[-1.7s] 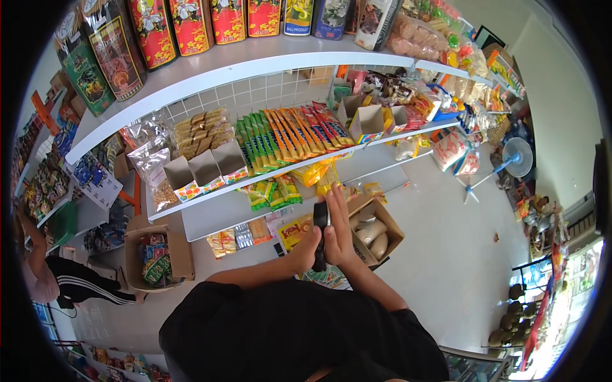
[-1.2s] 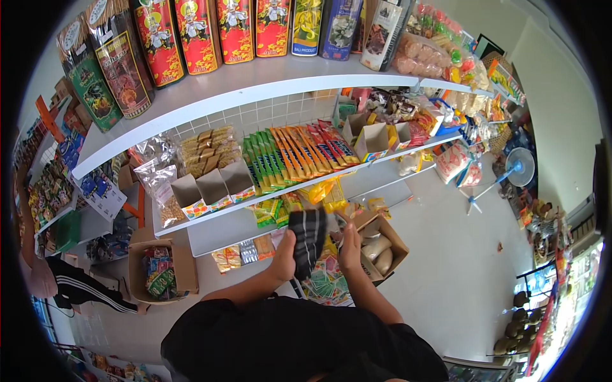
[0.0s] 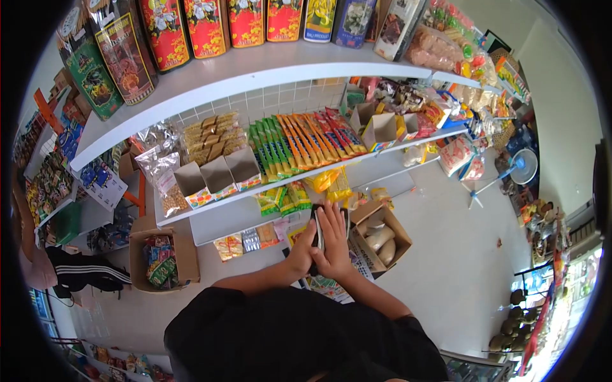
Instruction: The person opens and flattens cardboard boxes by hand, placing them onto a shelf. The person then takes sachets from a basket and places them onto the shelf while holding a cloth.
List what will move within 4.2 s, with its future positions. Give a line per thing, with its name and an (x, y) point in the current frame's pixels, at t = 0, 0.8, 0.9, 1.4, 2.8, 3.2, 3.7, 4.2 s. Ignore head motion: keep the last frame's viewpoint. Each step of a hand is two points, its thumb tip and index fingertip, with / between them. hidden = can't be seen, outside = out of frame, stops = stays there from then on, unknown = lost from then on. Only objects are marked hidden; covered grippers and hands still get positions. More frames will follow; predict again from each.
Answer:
black striped cloth: (316, 229) (322, 224) (319, 223) (325, 232) (369, 233) (386, 269) (339, 261) (310, 243)
green and white sachet: (319, 230) (331, 234) (330, 236) (358, 245) (375, 264) (397, 252) (351, 252) (349, 235)
left hand: (310, 220)/(326, 213) (315, 223)/(336, 220) (314, 221)/(335, 220) (332, 226)/(329, 216) (372, 240)/(364, 221) (392, 272)/(383, 249) (346, 266)/(335, 247) (320, 241)/(309, 226)
right hand: (314, 244)/(324, 208) (322, 247)/(332, 212) (321, 250)/(334, 214) (362, 253)/(356, 216) (388, 255)/(374, 238) (411, 243)/(390, 236) (358, 245)/(340, 237) (346, 238)/(346, 228)

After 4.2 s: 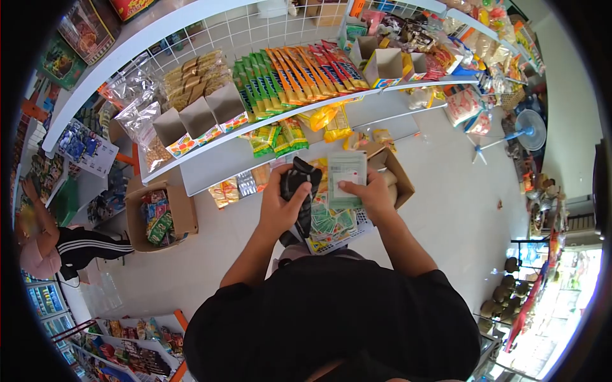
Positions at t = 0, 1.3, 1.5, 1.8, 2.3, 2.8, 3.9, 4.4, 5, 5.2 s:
black striped cloth: (298, 189) (382, 180) (371, 169) (369, 175) (330, 195) (322, 185) (328, 182) (350, 184) (378, 167) (361, 199)
green and white sachet: (346, 180) (394, 152) (394, 141) (399, 122) (363, 21) (355, 22) (350, 29) stops
left hand: (311, 187)/(298, 168) (385, 187)/(384, 158) (380, 169)/(369, 150) (375, 168)/(365, 152) (337, 187)/(325, 177) (329, 178)/(317, 169) (336, 177)/(324, 168) (353, 181)/(339, 172) (307, 179)/(301, 175) (316, 204)/(311, 198)
right hand: (342, 183)/(342, 171) (399, 163)/(391, 137) (413, 156)/(407, 126) (408, 120)/(405, 116) (369, 17)/(370, 15) (358, 21)/(359, 18) (358, 28)/(357, 24) (362, 67)/(356, 58) (376, 174)/(383, 157) (362, 208)/(370, 191)

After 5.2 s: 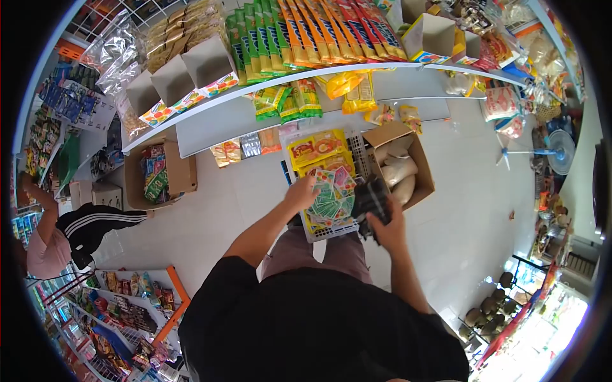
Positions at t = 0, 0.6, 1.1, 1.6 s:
black striped cloth: (371, 202) (363, 233) (391, 209) (355, 257)
green and white sachet: (323, 193) (324, 192) (320, 196) (301, 263)
left hand: (318, 189)/(314, 181) (318, 187)/(318, 181) (312, 185)/(309, 176) (309, 205)/(311, 202)
right hand: (370, 214)/(384, 194) (361, 246)/(376, 223) (390, 224)/(416, 205) (378, 262)/(375, 228)

